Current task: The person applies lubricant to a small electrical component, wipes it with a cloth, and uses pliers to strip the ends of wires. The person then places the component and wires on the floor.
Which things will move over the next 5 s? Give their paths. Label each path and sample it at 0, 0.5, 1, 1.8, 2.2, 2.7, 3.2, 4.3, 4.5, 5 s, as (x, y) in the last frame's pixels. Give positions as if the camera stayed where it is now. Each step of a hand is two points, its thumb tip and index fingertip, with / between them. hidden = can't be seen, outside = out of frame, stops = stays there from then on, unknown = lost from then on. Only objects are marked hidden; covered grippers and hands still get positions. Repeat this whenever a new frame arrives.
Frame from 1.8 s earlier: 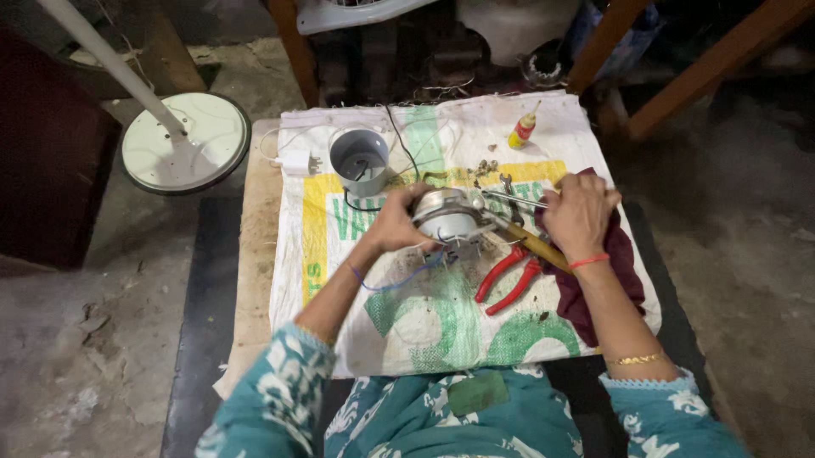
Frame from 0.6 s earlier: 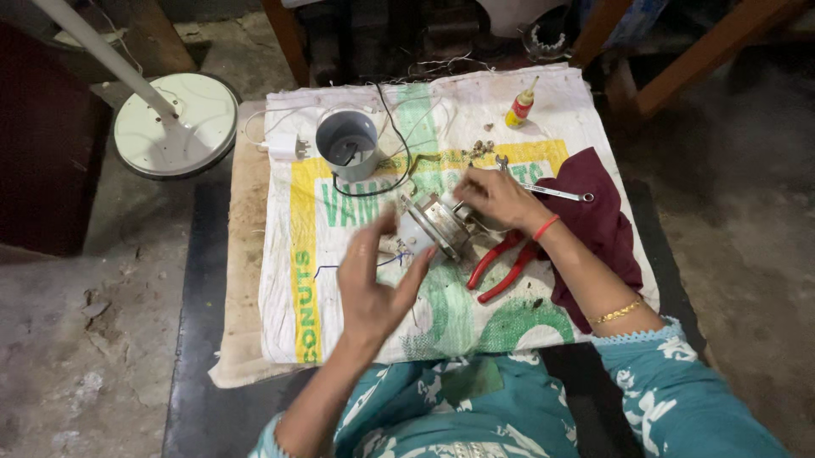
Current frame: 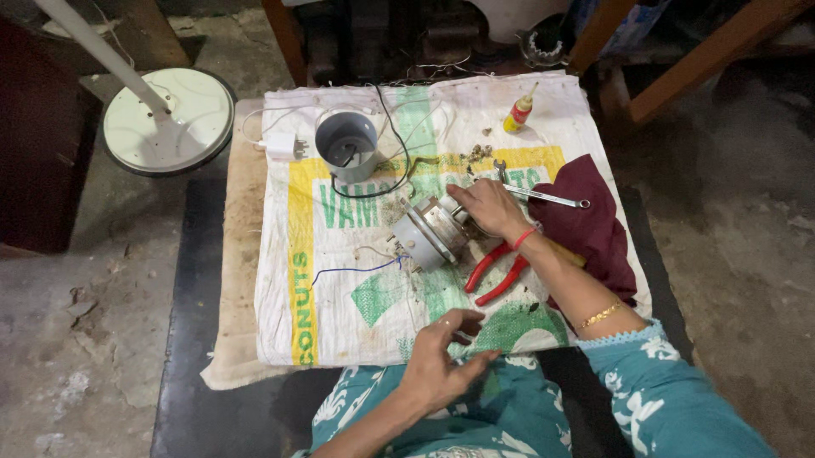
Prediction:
small grey electric motor with wires: (432, 232) (450, 223) (450, 240) (433, 241) (431, 241) (433, 199) (434, 202) (443, 199) stops
yellow and red oil bottle: (520, 112) (520, 112) (520, 116) (518, 123) (518, 121) (535, 110) (501, 177) (489, 181) (486, 180) (483, 178)
left hand: (493, 356)/(479, 319) (472, 261)/(423, 177) (461, 277)/(416, 191) (445, 276)/(409, 227) (434, 270)/(406, 237) (438, 222)/(413, 187) (449, 226)/(418, 189) (458, 221)/(425, 184) stops
right hand: (457, 191)/(481, 211) (469, 174)/(491, 196) (497, 133)/(517, 98) (499, 133)/(511, 121) (498, 131)/(510, 117) (517, 118)/(529, 102) (507, 193)/(509, 163) (497, 188)/(505, 163) stops

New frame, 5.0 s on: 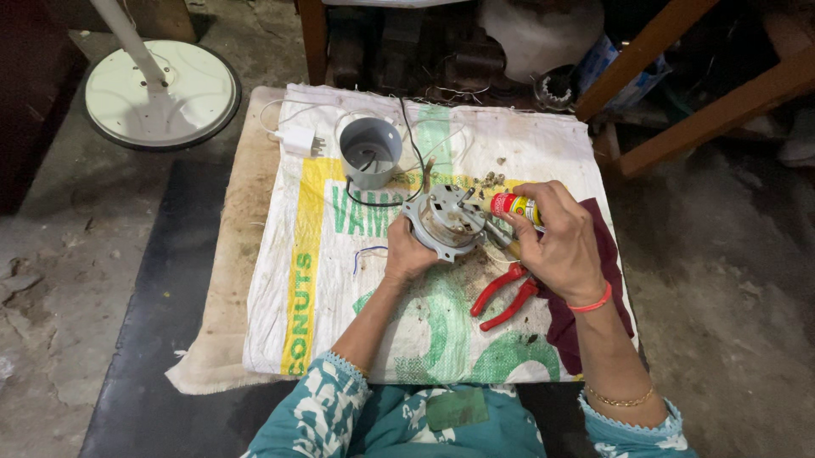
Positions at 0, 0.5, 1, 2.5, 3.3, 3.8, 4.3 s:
yellow and red oil bottle: (513, 205) (512, 206) (511, 204) (548, 188) (532, 166) stops
left hand: (458, 241)/(432, 203) (460, 245)/(432, 203) (460, 245)/(433, 202) (448, 251)/(424, 204) (453, 259)/(430, 213) stops
right hand: (508, 213)/(520, 192) (508, 214)/(517, 192) (506, 211)/(515, 193) (550, 193)/(561, 167) (524, 173)/(535, 145) (521, 174)/(533, 147) (519, 175)/(529, 148)

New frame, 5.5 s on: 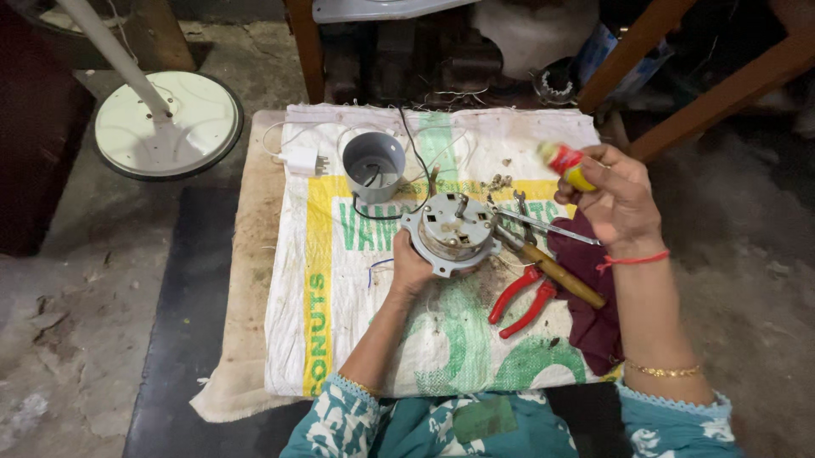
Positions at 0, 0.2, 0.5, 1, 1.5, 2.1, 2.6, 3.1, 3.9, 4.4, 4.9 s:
yellow and red oil bottle: (568, 165) (570, 157) (550, 168) (545, 172) stops
left hand: (462, 264)/(436, 217) (457, 260)/(432, 217) (455, 259)/(429, 222) (456, 259)/(430, 218) (450, 247)/(430, 223) (461, 255)/(433, 213) (463, 255)/(435, 211) (463, 257)/(436, 211) (463, 257)/(435, 209) (463, 255)/(434, 212) (453, 246)/(383, 191)
right hand: (588, 163)/(581, 155) (575, 164)/(570, 150) (539, 171)/(545, 152) (494, 236)/(501, 216) (444, 249)/(463, 224) (474, 233)/(480, 207) (483, 249)/(467, 223) (484, 229)/(476, 193) (500, 222)/(491, 209) (519, 236)/(474, 224) (551, 242)/(529, 227)

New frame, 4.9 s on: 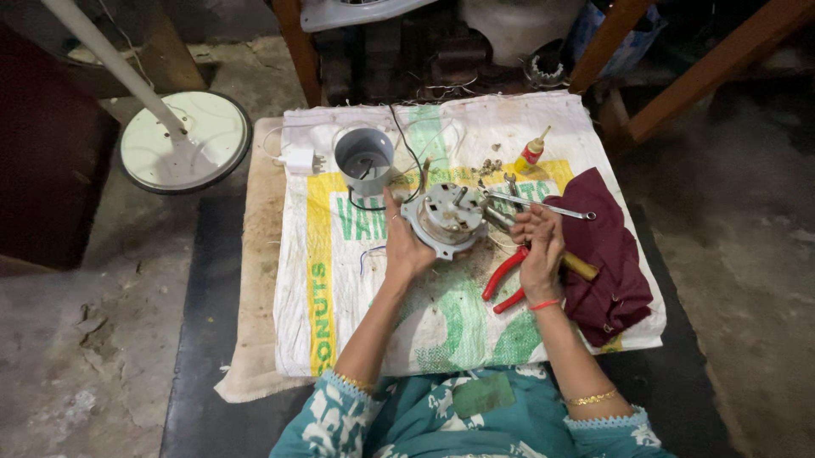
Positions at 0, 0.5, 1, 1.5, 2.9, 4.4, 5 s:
small grey electric motor with wires: (448, 218) (437, 229) (442, 230) (443, 220) (444, 206) stops
yellow and red oil bottle: (530, 153) (530, 153) (528, 154) (543, 150) (495, 171) (474, 162) (473, 160)
left hand: (453, 233)/(382, 186) (437, 288)/(400, 188) (460, 260)/(414, 172) (434, 225)/(404, 185) (403, 209)/(433, 190) (401, 206)/(427, 187) (401, 207)/(425, 190)
right hand: (548, 222)/(527, 210) (539, 230)/(522, 216) (503, 165)/(525, 129) (519, 150)/(527, 139) (494, 183)/(507, 144) (464, 175)/(485, 137) (464, 171)/(484, 136)

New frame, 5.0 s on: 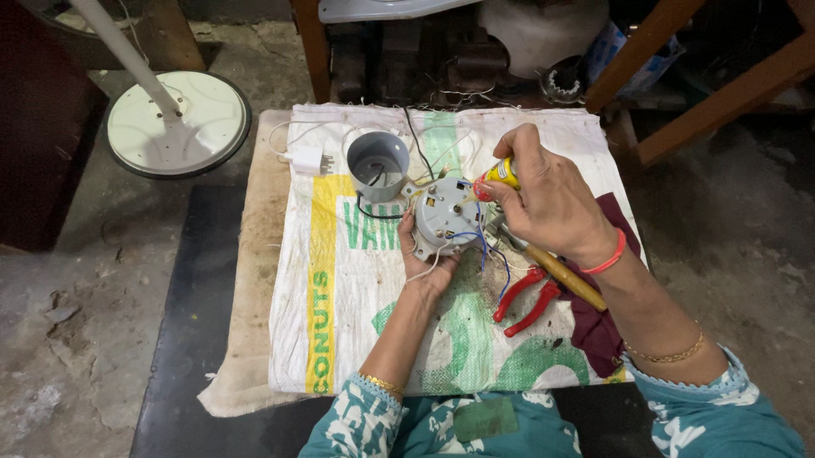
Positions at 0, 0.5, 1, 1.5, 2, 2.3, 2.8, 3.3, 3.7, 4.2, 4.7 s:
small grey electric motor with wires: (450, 216) (449, 216) (445, 214) (437, 216) (434, 214) (433, 213) (440, 221) (454, 236) (448, 235) (446, 235) (441, 240)
yellow and red oil bottle: (498, 179) (504, 178) (572, 179) (566, 156) (554, 160) (550, 162) (560, 161) stops
left hand: (406, 214)/(431, 198) (404, 213)/(434, 196) (400, 212)/(430, 195) (393, 212)/(425, 195) (389, 212)/(423, 195) (388, 215)/(420, 194) (397, 222)/(431, 206) (407, 215)/(461, 209) (401, 208)/(460, 218) (401, 219)/(395, 194) (421, 274)/(414, 213)
right hand: (482, 186)/(507, 153) (491, 182)/(518, 148) (594, 181)/(573, 172) (550, 154)/(576, 129) (532, 166)/(570, 135) (531, 171)/(578, 136) (510, 195)/(503, 186) (498, 205)/(488, 222) (491, 214)/(485, 231) (485, 222)/(468, 224) (475, 223)/(469, 231)

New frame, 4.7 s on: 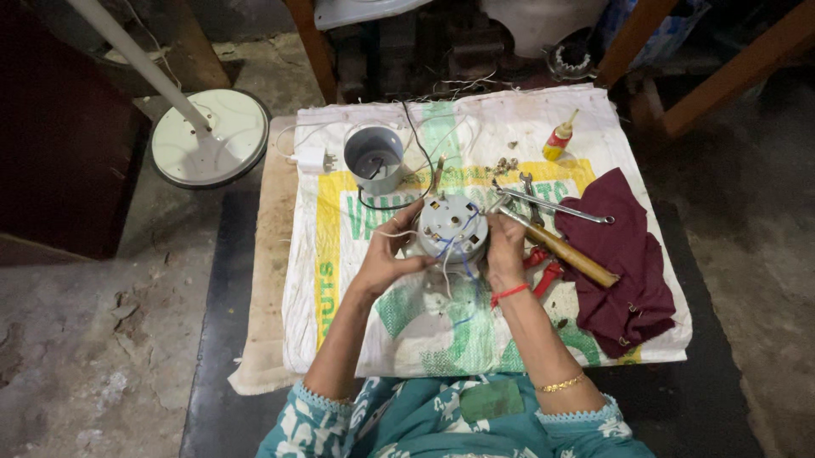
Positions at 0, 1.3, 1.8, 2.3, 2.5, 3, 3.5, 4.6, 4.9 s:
left hand: (431, 263)/(422, 203) (470, 257)/(420, 204) (470, 261)/(421, 205) (472, 256)/(420, 204) (472, 259)/(422, 203) (471, 258)/(421, 204) (472, 255)/(419, 204) (473, 261)/(421, 207) (466, 250)/(422, 204)
right hand: (488, 210)/(482, 219) (473, 271)/(453, 238) (459, 259)/(450, 232) (482, 234)/(454, 226) (480, 233)/(456, 228) (471, 239)/(453, 226) (480, 235)/(453, 215) (457, 262)/(445, 236) (453, 253)/(449, 224)

